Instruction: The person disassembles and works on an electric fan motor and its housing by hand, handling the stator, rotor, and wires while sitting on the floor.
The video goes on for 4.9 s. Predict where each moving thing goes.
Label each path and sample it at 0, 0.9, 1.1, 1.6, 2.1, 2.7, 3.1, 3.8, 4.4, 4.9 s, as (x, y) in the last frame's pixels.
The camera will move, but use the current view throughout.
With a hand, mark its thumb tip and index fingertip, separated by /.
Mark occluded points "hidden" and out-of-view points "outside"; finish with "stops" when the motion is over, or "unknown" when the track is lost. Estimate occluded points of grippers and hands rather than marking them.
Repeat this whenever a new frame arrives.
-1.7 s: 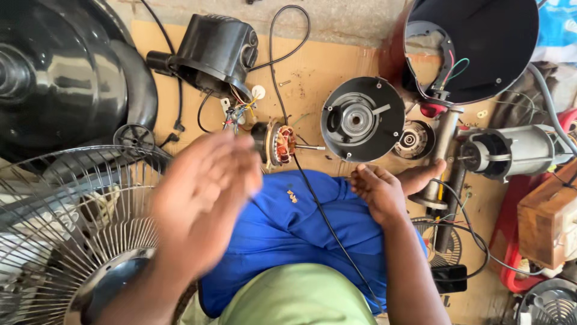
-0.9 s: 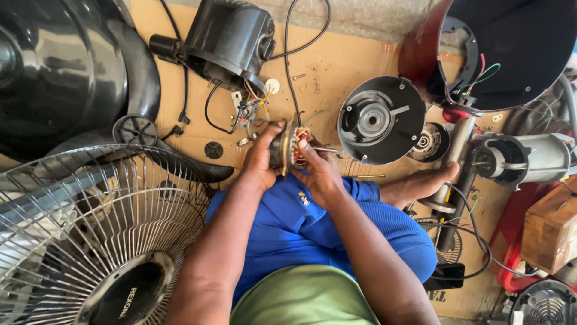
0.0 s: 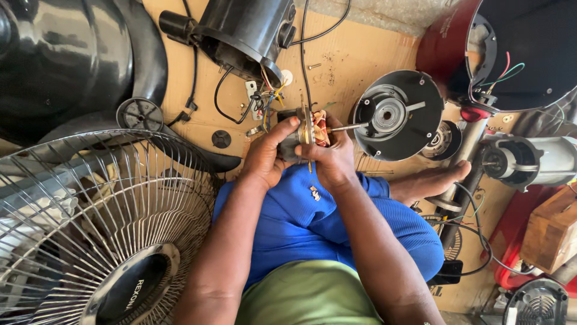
fan motor with copper windings and shaft: (313, 129) (321, 123) (322, 123) (321, 127) (321, 132) (321, 136) (323, 133) (318, 140) (300, 140) (300, 137)
black motor end cap with wires: (289, 134) (292, 129) (289, 128) (288, 124) (288, 123) (278, 124) (287, 118) (278, 115) (275, 111) (272, 108)
left hand: (290, 121)/(299, 121) (292, 114)/(299, 113) (291, 112)/(295, 113) (285, 107)/(284, 115) (305, 134)/(288, 115) (299, 130)/(270, 114) (291, 113)/(286, 115) (260, 105)/(276, 117) (259, 102)/(267, 100) (263, 105)/(268, 105)
right hand: (302, 149)/(316, 110) (311, 145)/(325, 106) (312, 142)/(324, 109) (312, 135)/(320, 119) (317, 136)/(319, 130) (314, 144)/(318, 128) (318, 140)/(324, 129) (310, 144)/(322, 131) (324, 216)/(319, 198) (337, 180)/(347, 156)

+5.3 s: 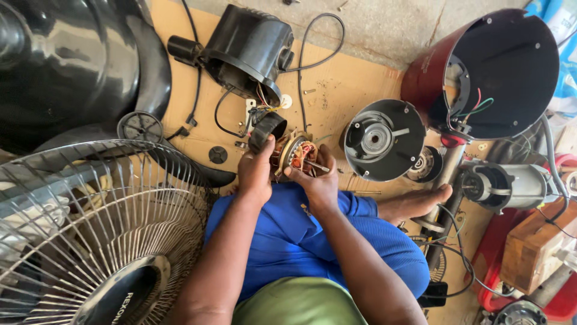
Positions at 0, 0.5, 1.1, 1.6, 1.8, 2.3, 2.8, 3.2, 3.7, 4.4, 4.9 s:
fan motor with copper windings and shaft: (298, 156) (300, 149) (313, 147) (315, 146) (312, 148) (310, 151) (309, 151) (306, 154) (309, 157) (312, 160) (315, 158)
left hand: (272, 133)/(274, 130) (268, 139)/(265, 133) (282, 139)/(285, 143) (286, 143)/(286, 152) (286, 141)/(286, 146) (284, 145)/(284, 144) (284, 145)/(282, 146) (281, 142)/(280, 143) (282, 145)/(293, 141) (299, 151)/(304, 144) (303, 150)/(305, 141)
right hand: (289, 170)/(319, 144) (302, 153)/(312, 139) (327, 143)/(321, 142) (330, 142)/(319, 140) (328, 145)/(322, 143) (326, 149)/(325, 147) (326, 148)/(324, 146) (321, 153)/(320, 149) (317, 163)/(326, 149) (320, 171)/(329, 164) (329, 165)/(324, 168)

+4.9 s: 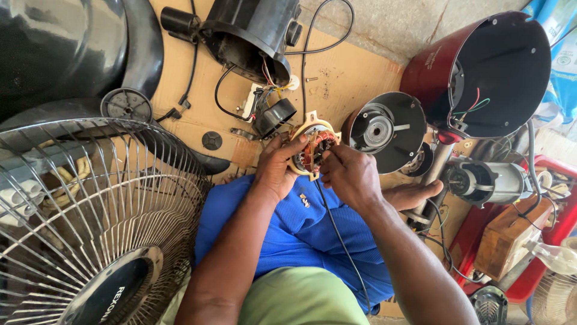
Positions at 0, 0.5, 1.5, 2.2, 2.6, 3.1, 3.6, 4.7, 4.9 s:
fan motor with copper windings and shaft: (314, 147) (312, 144) (316, 146) (316, 146) (316, 147) (313, 146) (302, 141) (259, 118) (260, 116)
left hand: (302, 138)/(303, 129) (297, 134)/(299, 123) (300, 135)/(301, 128) (300, 135)/(302, 127) (299, 132)/(302, 125) (282, 132)/(292, 124) (263, 123)/(289, 118) (229, 108)/(268, 99) (230, 110)/(263, 98)
right hand: (328, 154)/(322, 158) (330, 151)/(326, 154) (325, 151)/(319, 152) (323, 148)/(323, 147) (324, 148)/(322, 143) (354, 171)/(346, 170) (344, 163)/(335, 157) (330, 173)/(324, 167) (315, 159)/(309, 151)

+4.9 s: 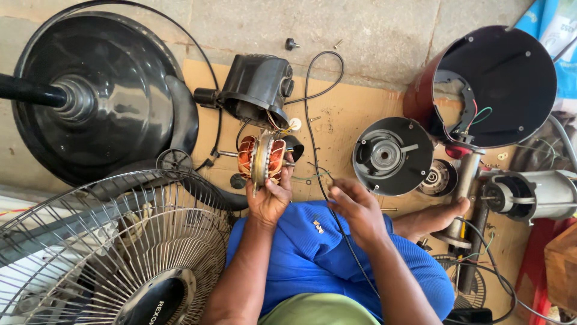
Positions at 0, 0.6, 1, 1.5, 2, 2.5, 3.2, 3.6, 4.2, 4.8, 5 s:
fan motor with copper windings and shaft: (261, 158) (313, 169) (325, 177) (317, 182) (297, 167) (279, 160) stops
black motor end cap with wires: (291, 149) (291, 149) (294, 151) (293, 150) (277, 132) (264, 129) (264, 124) stops
small round housing with black interior and metal hub: (392, 156) (392, 156) (392, 156) (392, 156) (392, 156) (392, 156) (385, 151) (460, 213) outside outside outside
large glossy red housing with black interior: (485, 88) (485, 88) (485, 88) (485, 88) (485, 88) (485, 88) (485, 88) (485, 88) (476, 89) (415, 141) (402, 163)
left hand: (255, 157)/(280, 142) (289, 158)/(315, 155) (282, 155)/(313, 167) (295, 143)/(303, 143) (273, 128)/(280, 133) (261, 128)/(259, 130) (217, 156)/(207, 148) (308, 135)/(299, 123) (408, 123)/(394, 117) (339, 161)/(343, 153) (329, 168)/(334, 160)
right hand: (338, 191)/(334, 184) (321, 165)/(321, 162) (341, 176)/(337, 169) (336, 179)/(326, 171) (315, 172)/(303, 159) (284, 163)/(275, 163) (376, 182)/(381, 169) (466, 247)/(460, 223) (546, 139)/(554, 133) (463, 173)/(441, 155) (457, 179)/(427, 159)

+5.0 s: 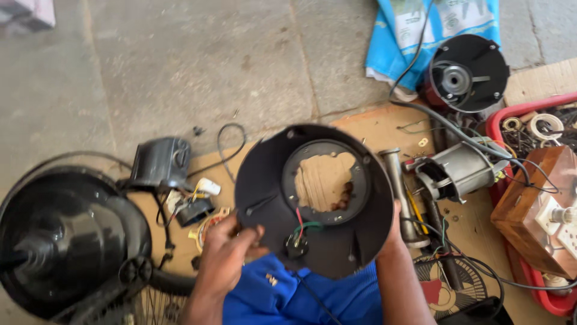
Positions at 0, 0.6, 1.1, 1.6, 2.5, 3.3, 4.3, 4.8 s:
large glossy red housing with black interior: (314, 200) (324, 163) (298, 181) (297, 198) stops
left hand: (256, 230)/(262, 220) (284, 225)/(294, 222) (259, 224)/(282, 222) (260, 235)/(269, 227) (278, 228)/(266, 210) stops
right hand: (387, 186)/(355, 178) (370, 143)/(367, 145) (292, 230)/(297, 209) (307, 229)/(308, 210) (335, 220)/(338, 213) (329, 226)/(333, 217) (354, 210)/(358, 204) (337, 217)/(357, 196)

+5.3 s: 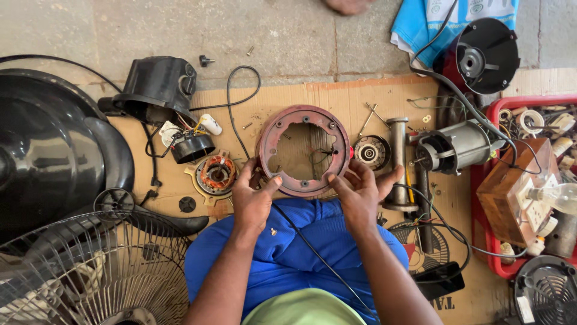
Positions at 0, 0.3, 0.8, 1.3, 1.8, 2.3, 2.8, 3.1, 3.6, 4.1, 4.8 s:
large glossy red housing with black interior: (304, 151) (305, 151) (304, 152) (304, 151) (305, 150) (305, 150) (305, 150) (306, 149) (310, 149) (343, 106) (343, 99)
left hand: (280, 178)/(263, 156) (280, 179)/(264, 156) (274, 168)/(267, 159) (273, 166)/(261, 159) (276, 165)/(261, 157) (275, 166)/(264, 156) (275, 165)/(265, 155) (277, 166)/(269, 159) (236, 196)/(229, 187) (201, 171)/(207, 175) (222, 163)/(217, 161)
right hand: (335, 177)/(351, 162) (351, 158)/(355, 150) (334, 138)/(343, 129) (342, 180)/(354, 160) (331, 180)/(334, 174) (330, 181)/(333, 174) (325, 191)/(331, 173) (333, 195)/(336, 175) (321, 172)/(323, 168) (361, 130)/(354, 129) (319, 167)/(317, 168)

